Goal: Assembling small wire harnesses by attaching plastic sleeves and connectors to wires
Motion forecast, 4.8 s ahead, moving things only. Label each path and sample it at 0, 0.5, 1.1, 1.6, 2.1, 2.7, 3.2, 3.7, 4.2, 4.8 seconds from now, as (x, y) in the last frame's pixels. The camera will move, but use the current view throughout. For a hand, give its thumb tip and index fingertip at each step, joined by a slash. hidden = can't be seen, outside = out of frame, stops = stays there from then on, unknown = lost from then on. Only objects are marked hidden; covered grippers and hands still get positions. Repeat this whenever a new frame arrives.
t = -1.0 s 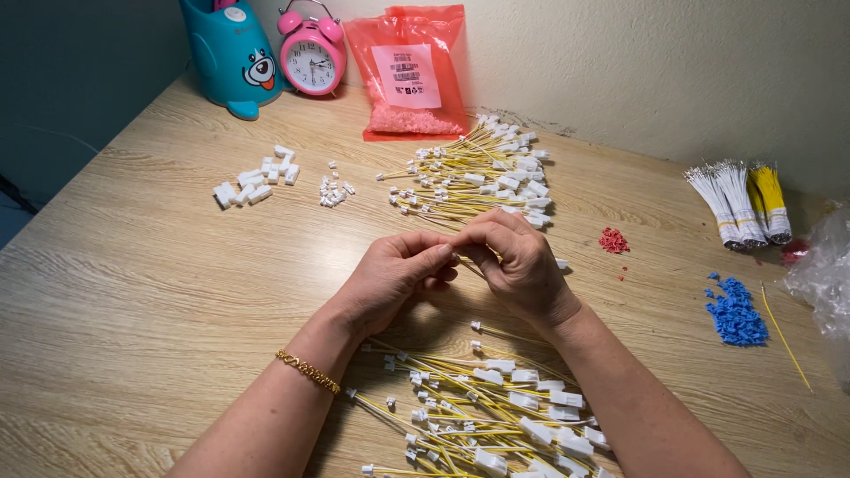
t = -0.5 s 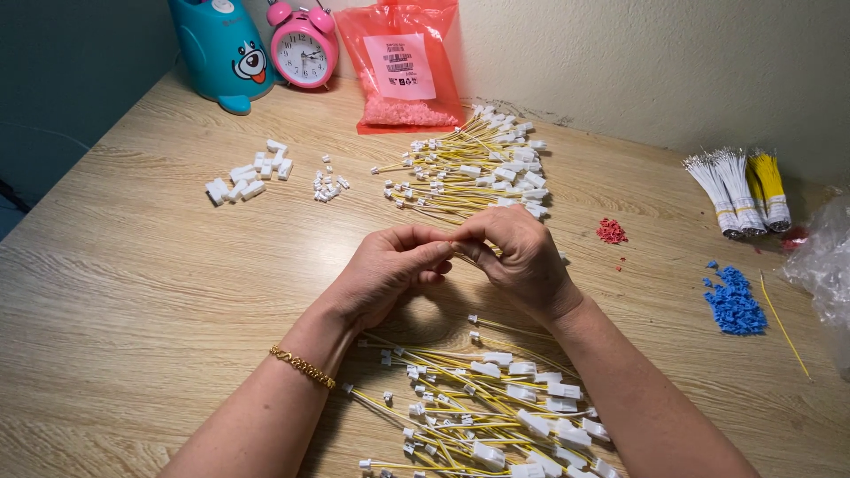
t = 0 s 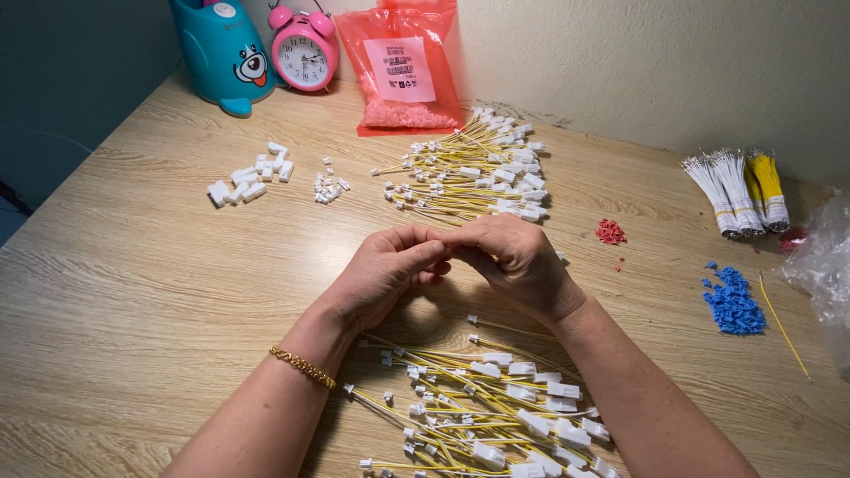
yellow and white wire harness with white connectors: (481, 258) (478, 274) (491, 287) (491, 289) (485, 249) (485, 250) (490, 254) (493, 253) (496, 247) (496, 256)
left hand: (448, 246)/(448, 242) (449, 248)/(451, 250) (450, 247)/(450, 249) (450, 245)/(450, 247) (430, 227)/(432, 218) (441, 236)/(445, 241) (445, 242)/(448, 246) (445, 242)/(447, 244) (451, 234)/(451, 237) (444, 239)/(445, 225)
right hand: (446, 246)/(436, 249) (447, 249)/(438, 250) (453, 250)/(443, 247) (451, 246)/(447, 248) (453, 238)/(451, 232) (453, 241)/(451, 239) (451, 246)/(446, 239) (460, 252)/(458, 244) (463, 247)/(463, 234) (586, 327)/(580, 325)

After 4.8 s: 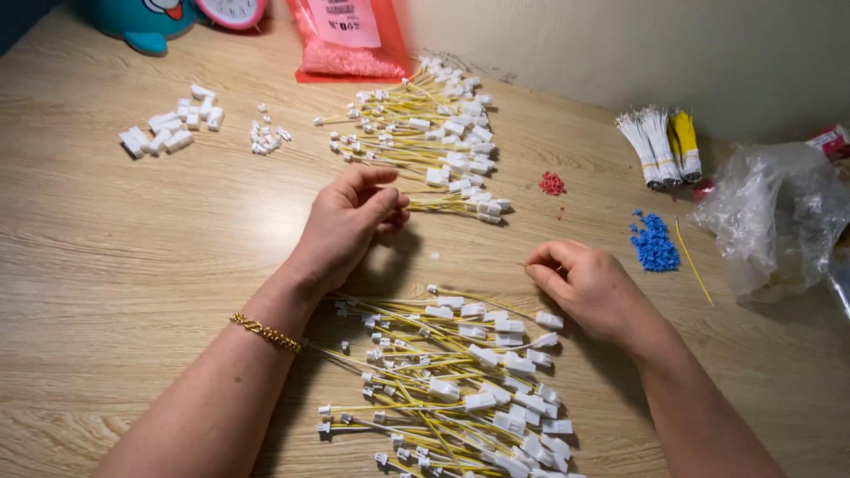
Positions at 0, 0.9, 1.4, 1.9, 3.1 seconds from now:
yellow and white wire harness with white connectors: (449, 206) (468, 219) (467, 225) (465, 230) (454, 220)
left hand: (397, 190)/(397, 177) (409, 201)/(413, 186) (406, 205)/(412, 193) (407, 204)/(411, 199) (394, 193)/(399, 197)
right hand: (533, 270)/(528, 268) (505, 247)/(496, 247) (501, 248)/(494, 251) (500, 247)/(489, 256) (566, 206)/(567, 207)

